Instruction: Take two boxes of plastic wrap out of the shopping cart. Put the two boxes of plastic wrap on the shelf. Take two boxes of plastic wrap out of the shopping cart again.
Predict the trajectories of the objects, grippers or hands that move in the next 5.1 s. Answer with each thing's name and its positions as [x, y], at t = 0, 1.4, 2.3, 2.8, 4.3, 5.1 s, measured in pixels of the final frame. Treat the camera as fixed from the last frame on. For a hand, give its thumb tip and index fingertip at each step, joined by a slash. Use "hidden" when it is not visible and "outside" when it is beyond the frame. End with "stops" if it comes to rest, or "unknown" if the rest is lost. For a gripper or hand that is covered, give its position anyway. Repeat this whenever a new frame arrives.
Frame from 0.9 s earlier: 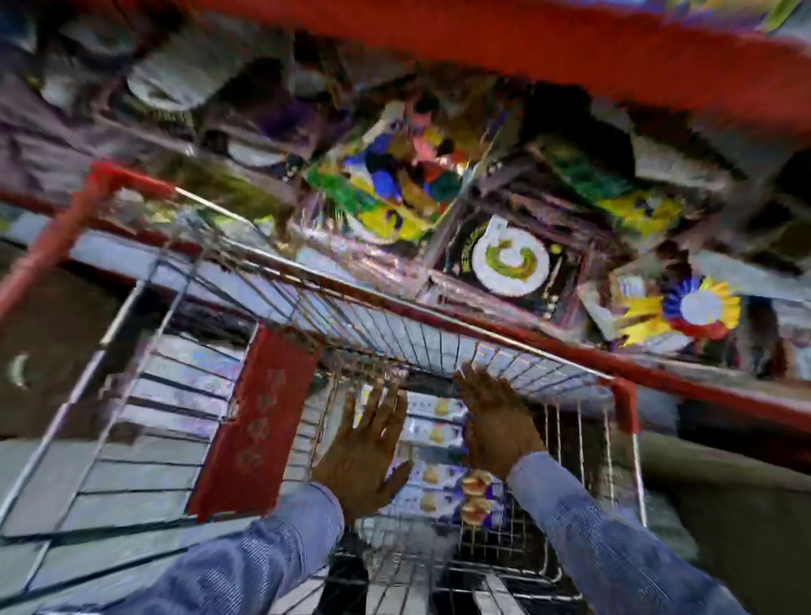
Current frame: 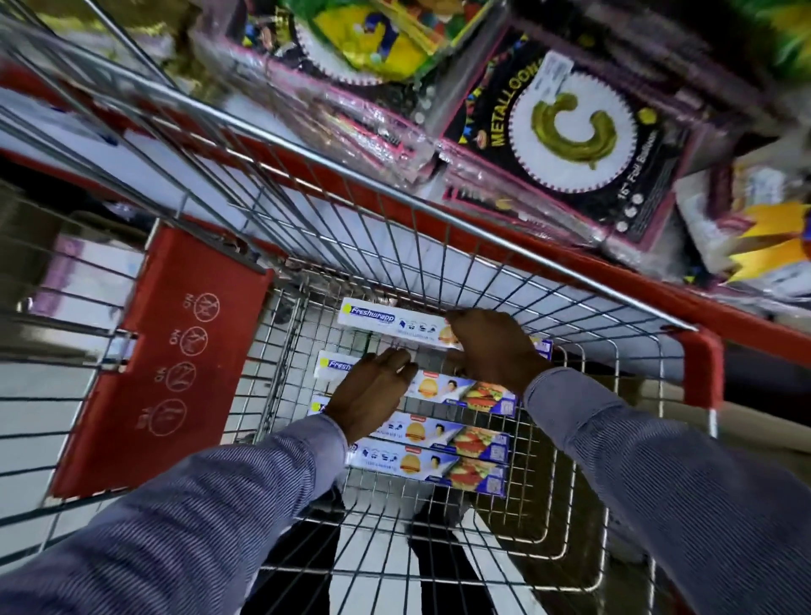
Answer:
white and blue plastic wrap box: [412, 430] hidden hidden hidden [401, 426] [436, 356]
white and blue plastic wrap box: [412, 463] [412, 463] [412, 463] [412, 463] [412, 463] [394, 452]

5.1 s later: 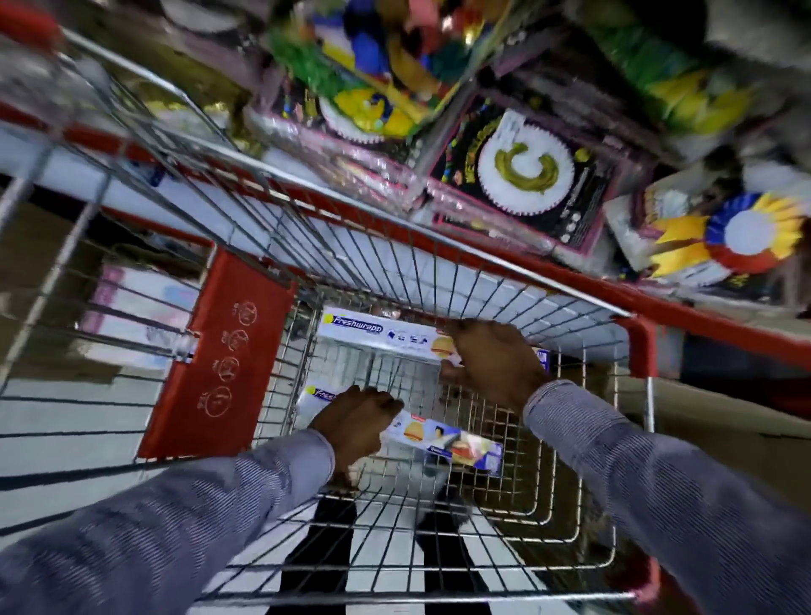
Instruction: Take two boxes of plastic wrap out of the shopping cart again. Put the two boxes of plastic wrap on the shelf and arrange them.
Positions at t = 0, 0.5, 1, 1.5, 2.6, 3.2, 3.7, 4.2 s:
white and blue plastic wrap box: [431, 342] outside hidden hidden hidden hidden hidden hidden
white and blue plastic wrap box: [400, 429] [481, 104] hidden hidden hidden hidden hidden hidden
left hand: [368, 432]/[393, 398] [396, 192]/[425, 35] unknown

